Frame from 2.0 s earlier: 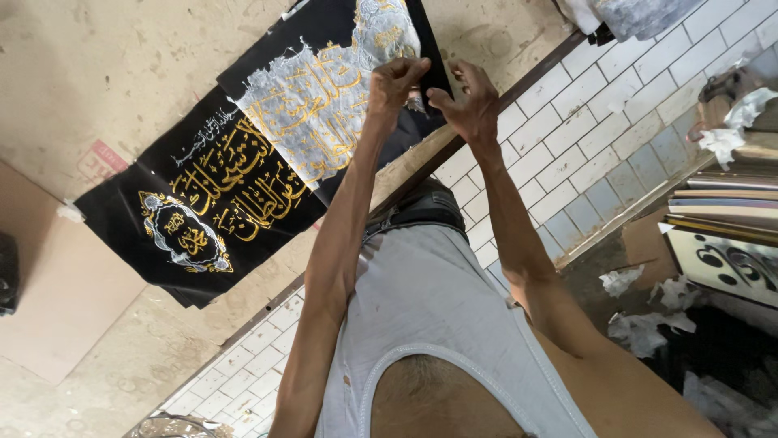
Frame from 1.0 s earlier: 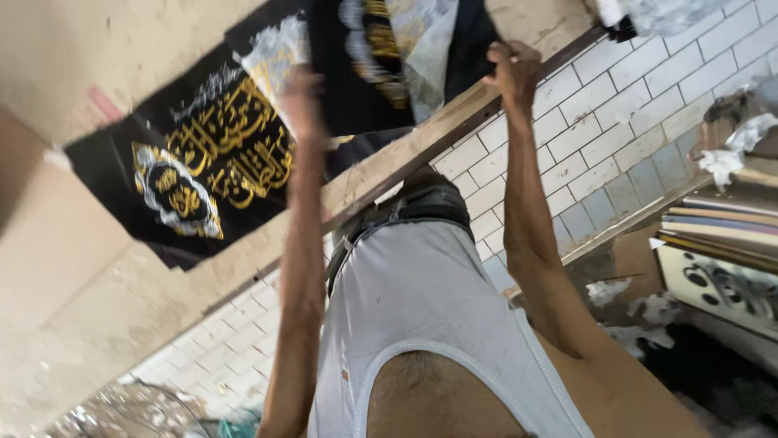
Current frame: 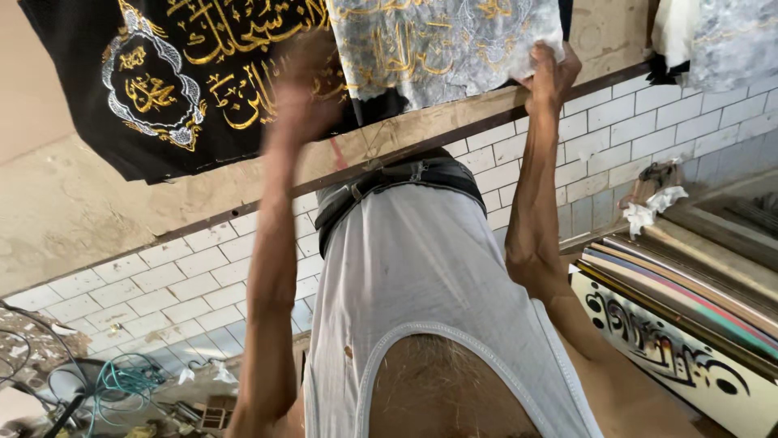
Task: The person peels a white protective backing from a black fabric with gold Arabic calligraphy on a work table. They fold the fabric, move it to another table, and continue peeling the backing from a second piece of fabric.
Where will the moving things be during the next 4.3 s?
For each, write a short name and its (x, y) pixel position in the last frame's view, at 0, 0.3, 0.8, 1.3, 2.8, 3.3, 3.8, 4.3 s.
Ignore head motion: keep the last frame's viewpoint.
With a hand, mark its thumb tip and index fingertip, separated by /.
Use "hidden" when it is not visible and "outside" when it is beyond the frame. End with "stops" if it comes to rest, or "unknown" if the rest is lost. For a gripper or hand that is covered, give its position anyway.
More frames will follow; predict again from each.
black fabric with gold calligraphy: (310, 55) (295, 55) (298, 53) (305, 51) (304, 61) (297, 48) (293, 54) (306, 50)
torn strip of white backing: hidden hidden hidden (423, 89) (527, 54) hidden hidden hidden
left hand: (330, 95)/(323, 44) (387, 95)/(404, 45) (410, 70)/(408, 21) (415, 93)/(411, 26) (451, 91)/(449, 23) (470, 98)/(486, 63) (414, 107)/(405, 36) (407, 127)/(405, 43)
right hand: (537, 38)/(553, 23) (524, 50)/(518, 52) (419, 93)/(440, 57) (434, 77)/(438, 77) (524, 59)/(546, 28) unknown

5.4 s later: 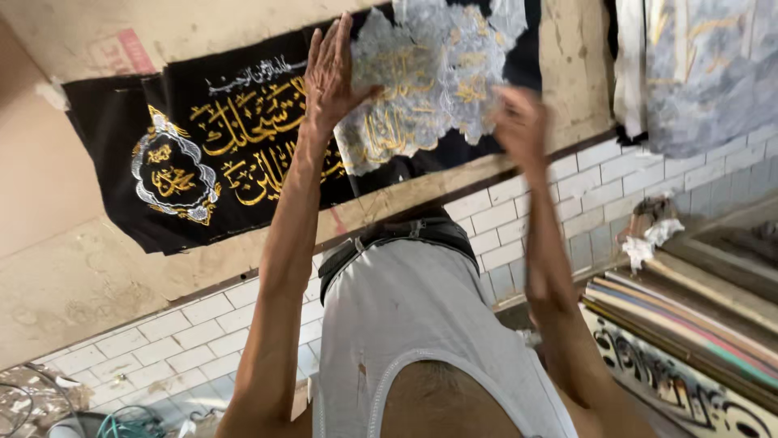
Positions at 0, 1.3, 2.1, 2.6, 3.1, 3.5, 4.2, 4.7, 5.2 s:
black fabric with gold calligraphy: (310, 128) (316, 142) (312, 142) (309, 150) (305, 146) (299, 148) (292, 136) (266, 115) (317, 92)
crumpled scrap of white backing: hidden (418, 27) (422, 31) (528, 48) (505, 29) (530, 134) (696, 183) hidden hidden
left hand: (388, 91)/(344, 6) (432, 88)/(404, 24) (432, 91)/(407, 27) (437, 89)/(417, 24) (490, 92)/(494, 19) (480, 99)/(484, 32) (368, 174)/(351, 134) (313, 126)/(305, 108) (143, 151)/(127, 156)
right hand: (495, 110)/(502, 91) (416, 32)/(430, 17) (438, 29)/(435, 31) (532, 48)/(540, 36) (508, 35)/(515, 41) (533, 119)/(537, 112) (539, 138)/(558, 127) (328, 165)/(325, 150) (462, 84)/(501, 55)

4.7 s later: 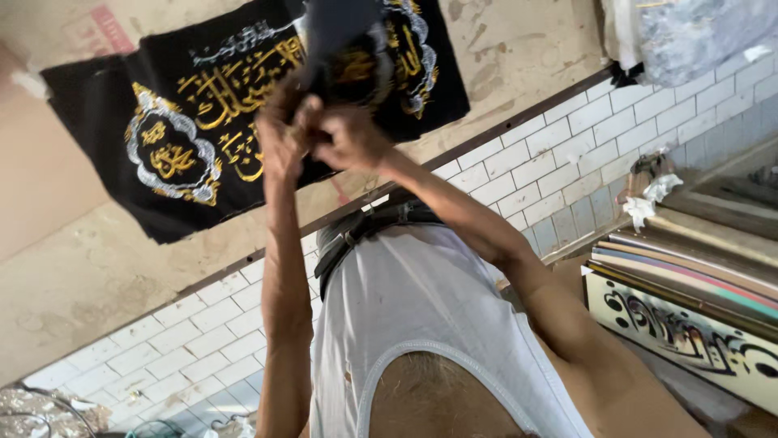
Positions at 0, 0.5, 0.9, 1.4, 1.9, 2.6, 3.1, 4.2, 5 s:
black fabric with gold calligraphy: (255, 103) (303, 79) (314, 72) (138, 135) (53, 171) (154, 140) (157, 159) outside (164, 210)
stack of folded black embroidered fabrics: hidden hidden hidden hidden hidden hidden outside outside (25, 141)
left hand: (304, 107)/(294, 91) (135, 153)/(119, 159) (351, 153)/(301, 96) (119, 110)/(112, 125) (30, 269)/outside (250, 198)/(222, 181) (220, 250)/(215, 236) outside (74, 302)/(60, 266)
right hand: (322, 147)/(319, 132) (448, 57)/(484, 24) (452, 36)/(454, 24) (361, 95)/(333, 77) outside (102, 187)/(76, 126) (185, 154)/(191, 114) outside (103, 147)/(111, 143)

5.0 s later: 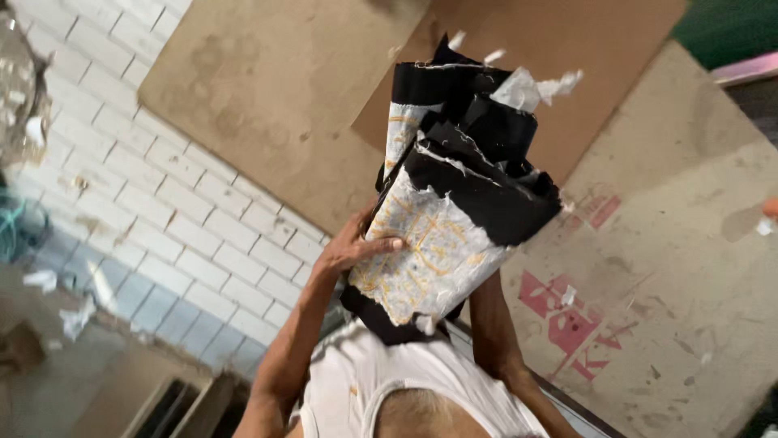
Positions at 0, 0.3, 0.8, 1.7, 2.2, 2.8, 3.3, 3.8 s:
black fabric with gold calligraphy: (438, 237) (343, 221) (150, 143) outside outside outside outside outside
stack of folded black embroidered fabrics: (444, 128) (299, 110) (21, 37) outside outside outside outside outside
left hand: (396, 245)/(386, 198) (279, 239)/(264, 174) (19, 161)/(23, 120) outside outside outside unknown
right hand: (482, 195)/(466, 182) (383, 163)/(370, 154) (173, 46)/(176, 49) outside outside outside outside outside

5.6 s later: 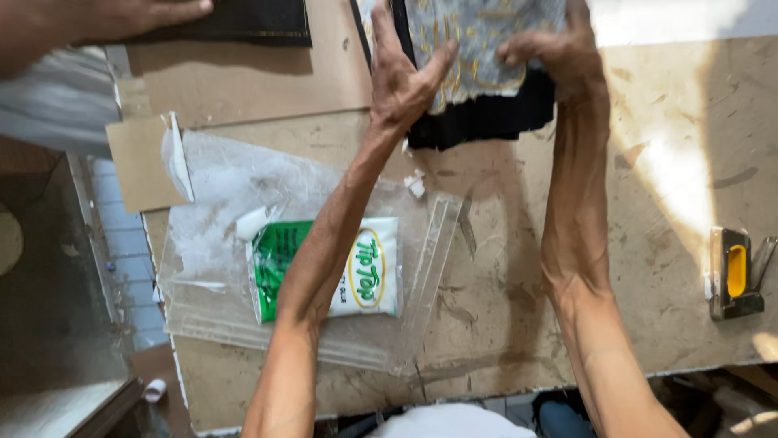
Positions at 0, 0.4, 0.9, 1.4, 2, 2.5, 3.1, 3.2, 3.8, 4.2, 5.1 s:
black fabric with gold calligraphy: (480, 49) (432, 8) (464, 14) hidden hidden outside hidden hidden hidden hidden hidden
stack of folded black embroidered fabrics: (468, 103) (417, 78) (441, 81) (517, 20) outside outside hidden hidden hidden hidden hidden
left hand: (451, 43)/outside (418, 33)/outside (434, 92)/(372, 15) (239, 228)/(224, 190) (307, 358)/(305, 342) outside outside outside outside outside outside
right hand: (520, 27)/(524, 7) (462, 39)/(481, 6) (480, 114)/(480, 104) unknown

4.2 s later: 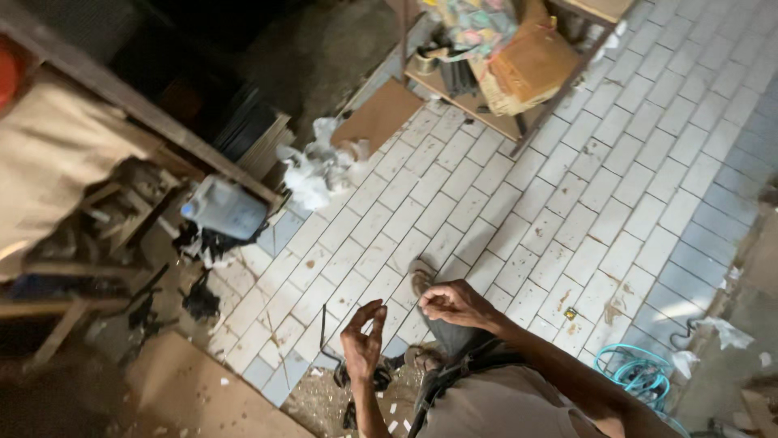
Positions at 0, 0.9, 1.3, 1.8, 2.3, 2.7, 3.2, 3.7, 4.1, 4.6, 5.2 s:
left hand: (382, 309)/(377, 300) (685, 108)/(682, 108) outside outside outside outside outside outside outside outside outside
right hand: (426, 308)/(423, 303) (699, 110)/(697, 107) (735, 87)/(729, 89) outside outside outside outside outside outside outside outside

